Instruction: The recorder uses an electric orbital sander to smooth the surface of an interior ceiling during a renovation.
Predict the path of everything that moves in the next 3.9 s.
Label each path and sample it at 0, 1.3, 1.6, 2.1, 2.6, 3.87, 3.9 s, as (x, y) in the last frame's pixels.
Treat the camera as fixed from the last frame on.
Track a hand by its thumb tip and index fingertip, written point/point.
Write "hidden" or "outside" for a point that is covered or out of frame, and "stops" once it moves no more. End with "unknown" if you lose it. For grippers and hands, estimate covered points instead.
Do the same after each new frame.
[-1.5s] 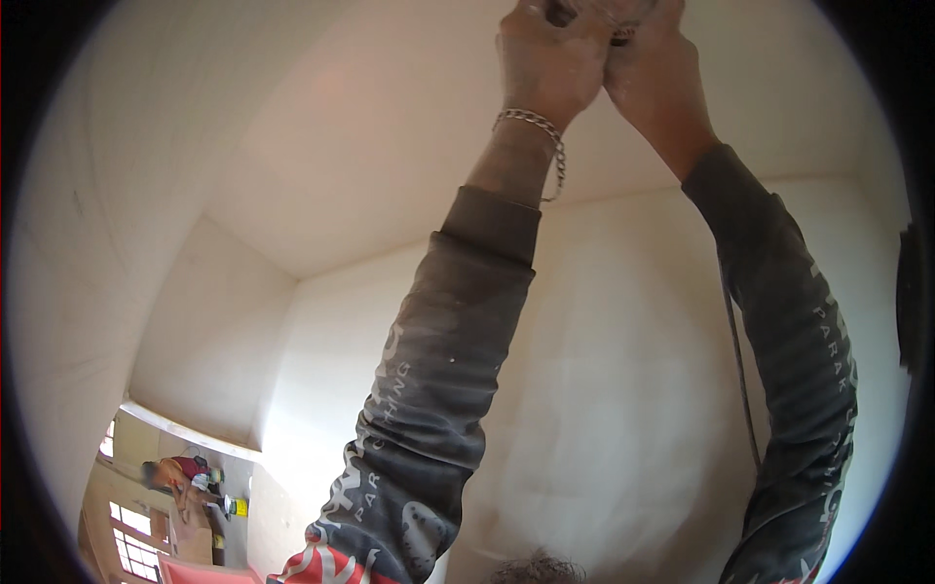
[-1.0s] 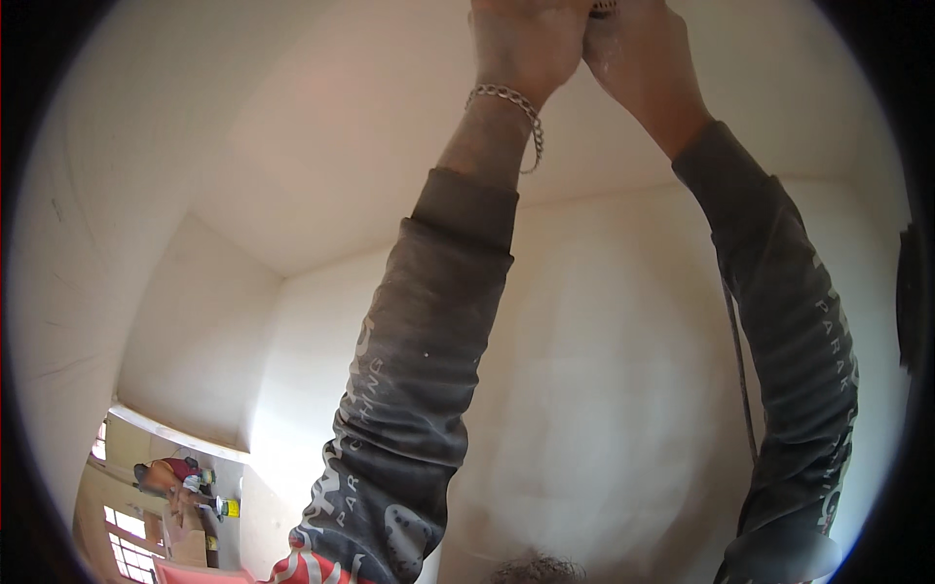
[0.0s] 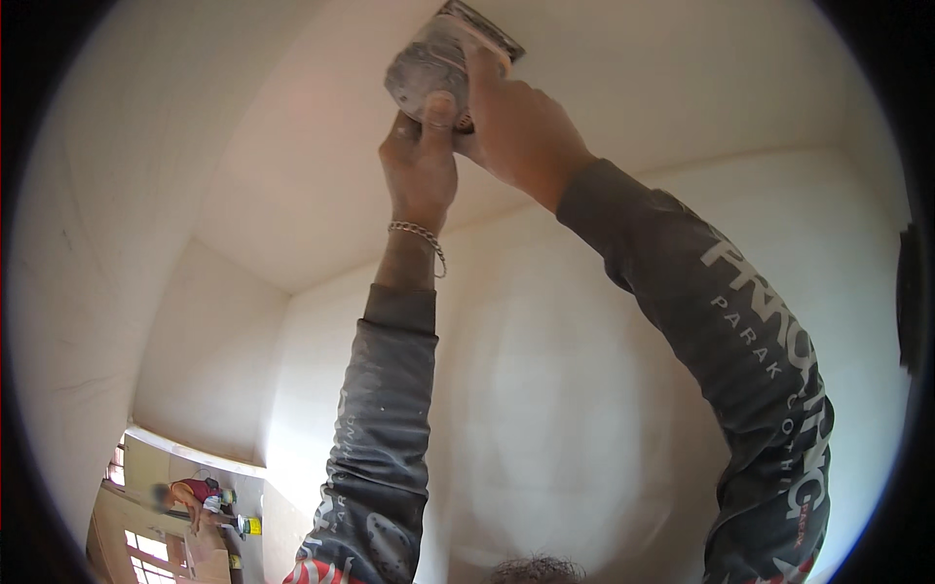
dusty corded electric sander: (446, 64) (819, 44) (819, 43) hidden (734, 4) (420, 100) (419, 106)
left hand: (444, 89)/(445, 102) outside (717, 30)/outside (446, 37)/outside (327, 274)/(299, 253) (316, 330)/(308, 316) (316, 330)/(308, 316)

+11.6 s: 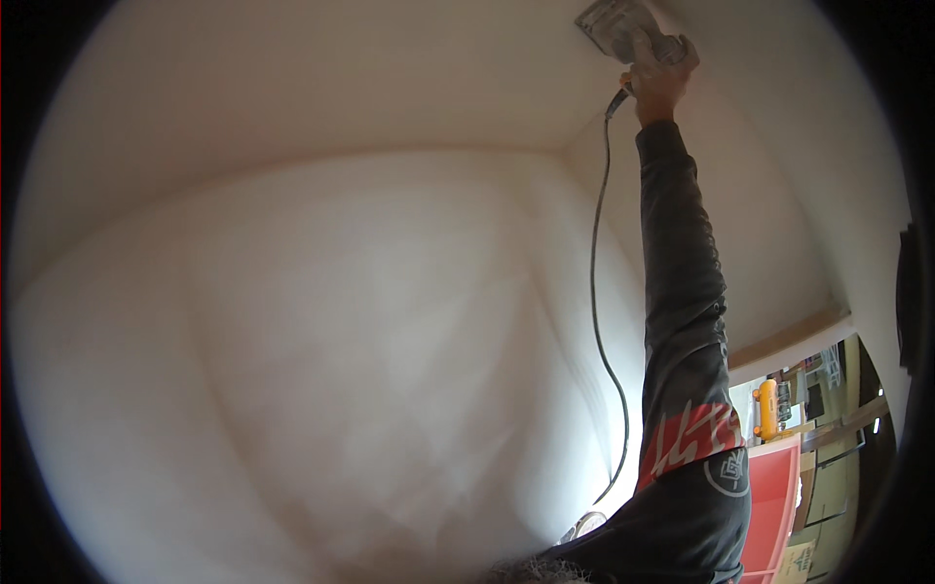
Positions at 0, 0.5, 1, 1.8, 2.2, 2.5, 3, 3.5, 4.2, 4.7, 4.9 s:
dusty corded electric sander: (628, 32) (623, 36) outside outside outside outside outside (521, 90) (573, 56) (616, 54) (570, 46)
right hand: (631, 34)/(680, 37) (631, 35)/(671, 45) (614, 11)/(672, 5) outside (526, 2)/outside outside outside (509, 108)/(488, 88) (577, 78)/(607, 48) (607, 62)/(650, 44) (552, 66)/(574, 30)

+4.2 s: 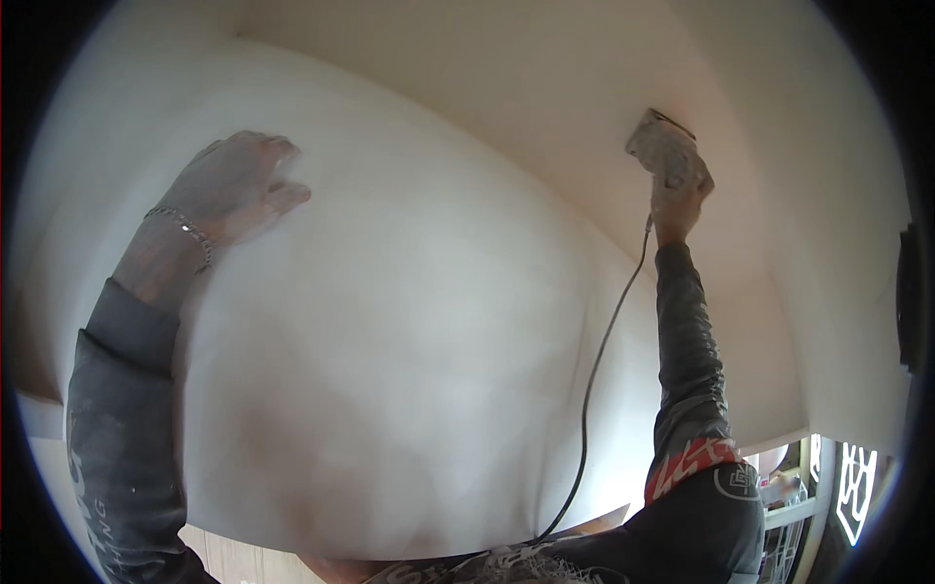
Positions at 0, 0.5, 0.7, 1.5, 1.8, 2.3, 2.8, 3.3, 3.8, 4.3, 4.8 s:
dusty corded electric sander: (665, 149) (699, 158) (663, 126) (594, 117) (622, 117) (619, 102) (643, 121) (660, 149) (661, 137) (613, 63) outside
left hand: (304, 186)/(291, 152) (329, 179)/(322, 144) (348, 214)/(338, 177) (442, 280)/(425, 241) (420, 255)/(401, 216) (389, 251)/(376, 216) (413, 258)/(399, 223) (397, 244)/(384, 212) (400, 235)/(386, 205) (409, 232)/(393, 202) (411, 231)/(396, 207)
right hand: (661, 169)/(694, 151) (690, 162)/(730, 157) (643, 139)/(670, 113) (588, 107)/(591, 70) (605, 138)/(616, 104) (633, 122)/(635, 82) (645, 134)/(647, 94) (666, 173)/(671, 135) (669, 160)/(672, 124) (625, 77)/(618, 32) outside

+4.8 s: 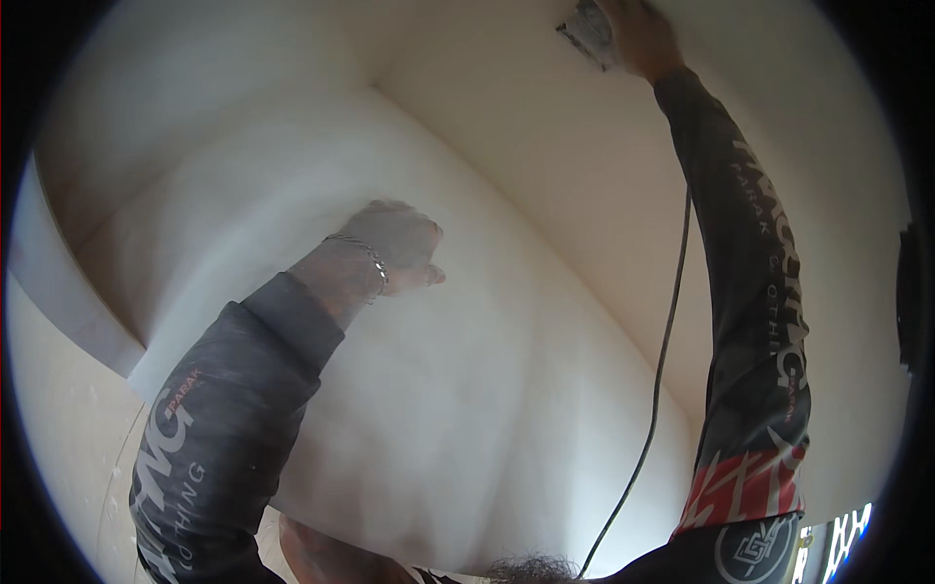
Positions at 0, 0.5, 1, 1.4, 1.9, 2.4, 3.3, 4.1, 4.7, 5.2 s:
dusty corded electric sander: (590, 32) (593, 50) (670, 171) (710, 204) (716, 220) (675, 150) hidden (632, 212) (646, 263) (635, 245)
left hand: (430, 277)/(414, 250) (433, 271)/(421, 241) (409, 270)/(401, 233) (374, 254)/(368, 218) (287, 212)/(288, 183) (291, 218)/(291, 187) (383, 185)/(377, 153) (510, 265)/(494, 224) (506, 245)/(489, 211) (551, 262)/(513, 237)
right hand: (604, 23)/outside (594, 17)/outside (675, 195)/(681, 151) (715, 234)/(723, 194) (722, 249)/(732, 211) (688, 182)/(693, 138) (568, 45)/outside (617, 225)/(634, 176) (628, 287)/(654, 251) (615, 265)/(643, 229)

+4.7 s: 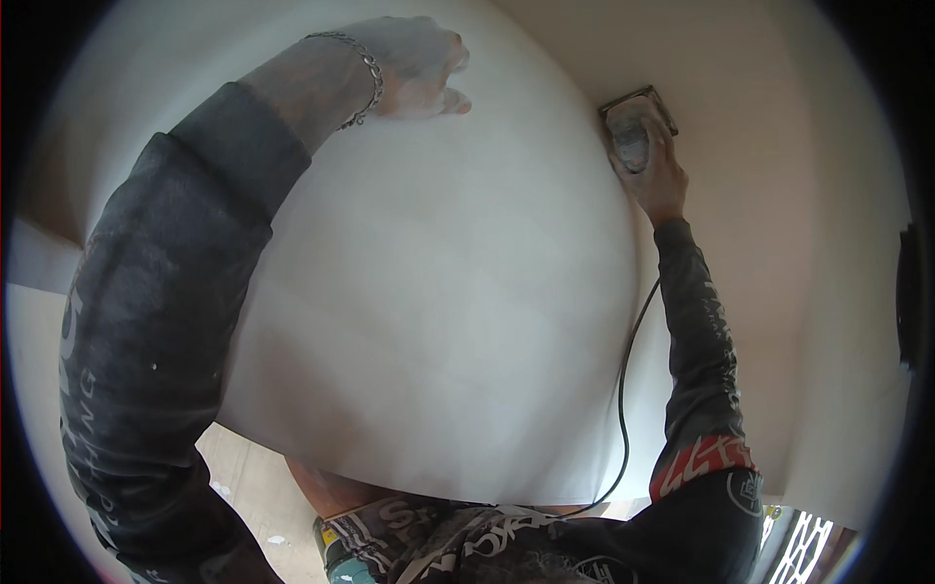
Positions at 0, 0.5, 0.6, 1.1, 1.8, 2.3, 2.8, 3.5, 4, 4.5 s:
dusty corded electric sander: (636, 130) (621, 108) (618, 104) (600, 76) (602, 157) (618, 148) (623, 137) (600, 88) (569, 50) (570, 57)
left hand: (449, 100)/(433, 67) (495, 114)/(455, 90) (500, 121)/(460, 97) (533, 153)/(499, 119) (574, 201)/(555, 166) (623, 161)/(582, 151) (630, 142)/(590, 135) (601, 87)/(555, 87) (570, 45)/(524, 46) (566, 51)/(521, 62)
right hand: (614, 153)/(646, 118) (598, 127)/(631, 93) (596, 122)/(630, 87) (576, 94)/(607, 56) (586, 179)/(605, 142) (605, 184)/(626, 150) (619, 182)/(639, 142) (607, 131)/(621, 90) (590, 89)/(585, 51) (568, 113)/(585, 69)

